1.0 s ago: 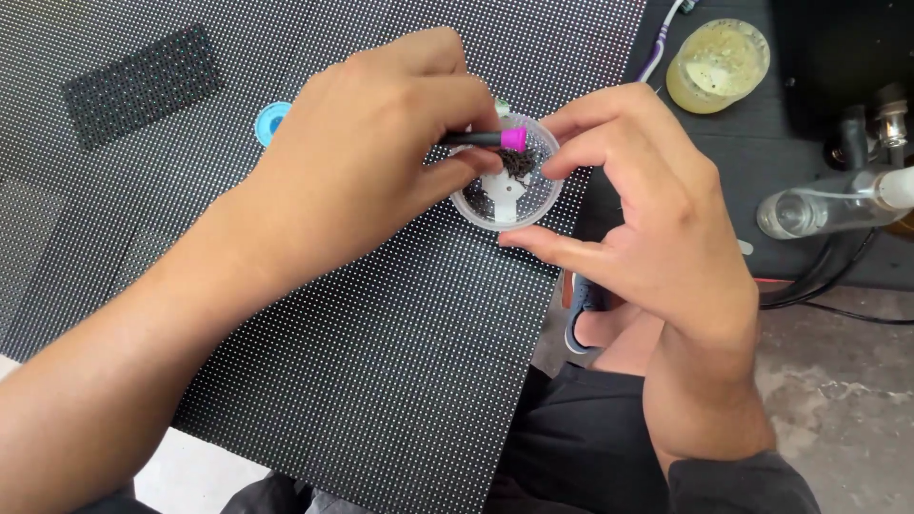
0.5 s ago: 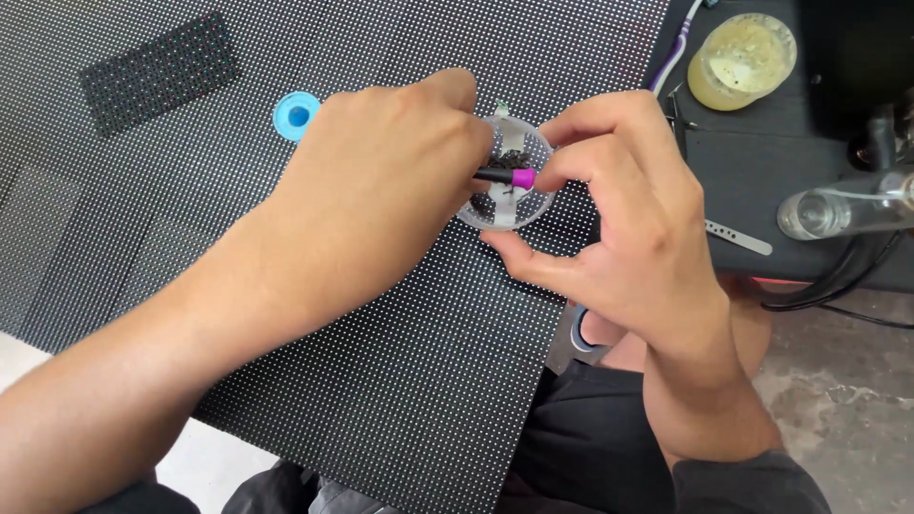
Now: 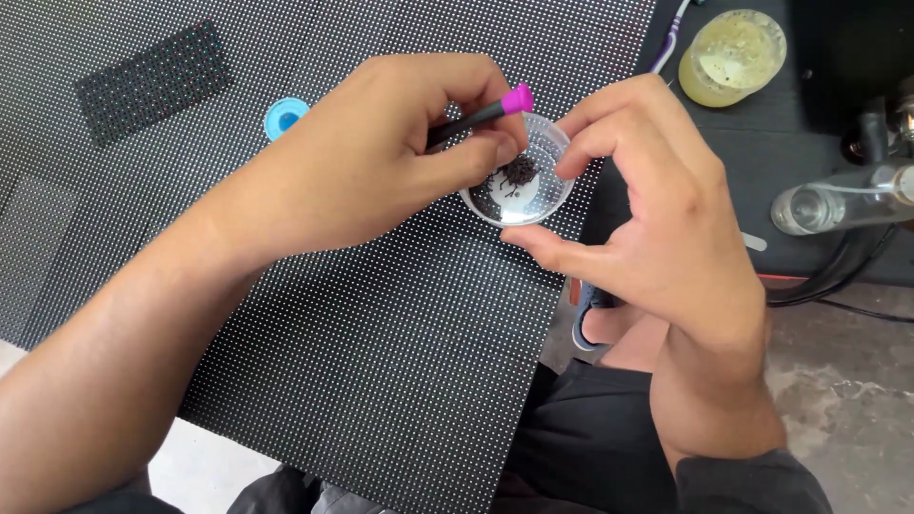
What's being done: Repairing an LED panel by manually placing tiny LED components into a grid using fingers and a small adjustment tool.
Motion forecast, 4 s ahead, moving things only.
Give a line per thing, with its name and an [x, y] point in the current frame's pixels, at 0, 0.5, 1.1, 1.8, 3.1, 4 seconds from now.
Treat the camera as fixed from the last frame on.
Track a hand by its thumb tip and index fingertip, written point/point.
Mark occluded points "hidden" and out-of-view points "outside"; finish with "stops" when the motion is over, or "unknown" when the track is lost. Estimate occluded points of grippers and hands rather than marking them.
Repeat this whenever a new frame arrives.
black precision screwdriver with magenta cap: [474, 119] [469, 92] [458, 76] [461, 86] [468, 109] [467, 104]
left hand: [527, 134]/[500, 153] [501, 148]/[532, 145] [497, 150]/[524, 132] [496, 135]/[527, 139] [493, 153]/[493, 151] [484, 123]/[505, 143]
right hand: [502, 222]/[572, 178] [504, 234]/[567, 183] [506, 232]/[563, 173] [509, 229]/[561, 175] [506, 236]/[555, 171] [502, 230]/[550, 174]

